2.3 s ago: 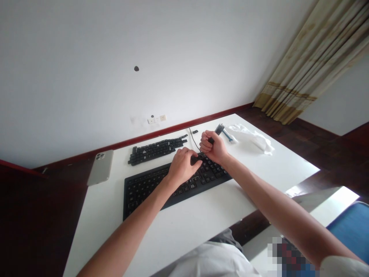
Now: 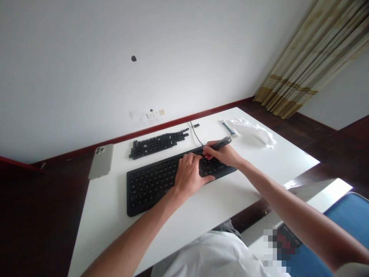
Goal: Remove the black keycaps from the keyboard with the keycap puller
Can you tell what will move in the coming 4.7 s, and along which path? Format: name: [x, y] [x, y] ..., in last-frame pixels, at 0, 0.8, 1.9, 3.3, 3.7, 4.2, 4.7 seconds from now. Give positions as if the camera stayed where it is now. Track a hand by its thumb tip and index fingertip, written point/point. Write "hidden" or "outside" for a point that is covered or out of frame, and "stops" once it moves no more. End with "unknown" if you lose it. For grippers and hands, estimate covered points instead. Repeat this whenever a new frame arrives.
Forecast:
black keycap puller tool: [219, 145] [217, 148] [219, 171] [229, 177] [224, 170] [231, 156] [205, 171]
left hand: [212, 177]/[204, 159] [213, 178]/[203, 159] [210, 171]/[207, 162] [209, 163]/[217, 152] [212, 162]/[214, 150] [204, 151]/[205, 141] [196, 149]/[200, 143]
right hand: [204, 147]/[206, 154] [206, 151]/[206, 156] [203, 170]/[207, 168] [210, 163]/[215, 171] [210, 157]/[212, 164] [223, 149]/[217, 151] [207, 167]/[206, 164]

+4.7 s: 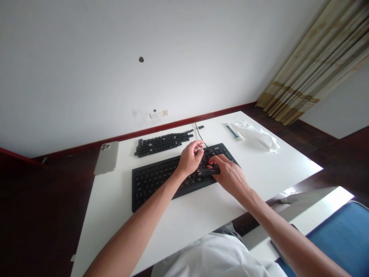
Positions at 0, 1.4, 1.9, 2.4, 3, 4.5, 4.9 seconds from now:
black keycap puller tool: [210, 172] [208, 125] [230, 129] [228, 137] [227, 137] [224, 144] [230, 160]
black keycap: [210, 166] [203, 131] stops
left hand: [202, 149]/[205, 144] [195, 144]/[196, 140] [205, 153]/[208, 152] [210, 160]/[211, 159] [210, 160]/[211, 158] [208, 161]/[210, 163] [210, 160]/[216, 152]
right hand: [212, 168]/[211, 165] [203, 125]/[208, 130] [220, 125]/[226, 135] [218, 131]/[224, 143] [216, 131]/[223, 144] [210, 144]/[218, 155] [214, 153]/[219, 164]

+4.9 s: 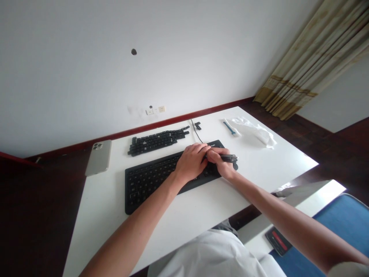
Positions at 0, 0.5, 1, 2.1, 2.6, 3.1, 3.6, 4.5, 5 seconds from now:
black keycap puller tool: [225, 158] [229, 159] [230, 165] [215, 155] [212, 127] [206, 125] [207, 126] [227, 136] [229, 140]
black keycap: hidden hidden hidden [204, 146] hidden hidden hidden [201, 126] [201, 126]
left hand: [206, 158]/[212, 149] [207, 158]/[214, 151] [204, 155]/[211, 153] [202, 147]/[203, 140] [196, 150]/[200, 139] [199, 150]/[203, 142] [198, 150]/[203, 145] [202, 156]/[208, 160] [202, 159]/[209, 161]
right hand: [209, 151]/[215, 163] [213, 153]/[218, 164] [215, 154]/[216, 165] [209, 148]/[206, 146] [208, 129]/[209, 127] [204, 127]/[203, 126] [207, 127]/[202, 124] [214, 133]/[220, 145] [217, 136]/[225, 148]

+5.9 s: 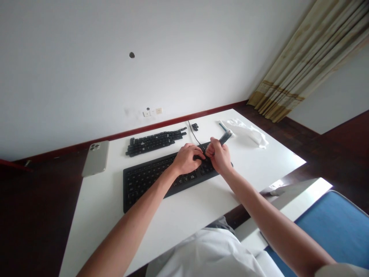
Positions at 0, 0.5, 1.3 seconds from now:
black keycap puller tool: [221, 141] [217, 151] [226, 164]
left hand: [198, 159]/[205, 160] [198, 159]/[203, 159] [205, 160]/[213, 158]
right hand: [210, 137]/[215, 149] [203, 148]/[211, 161] [210, 160]/[216, 169]

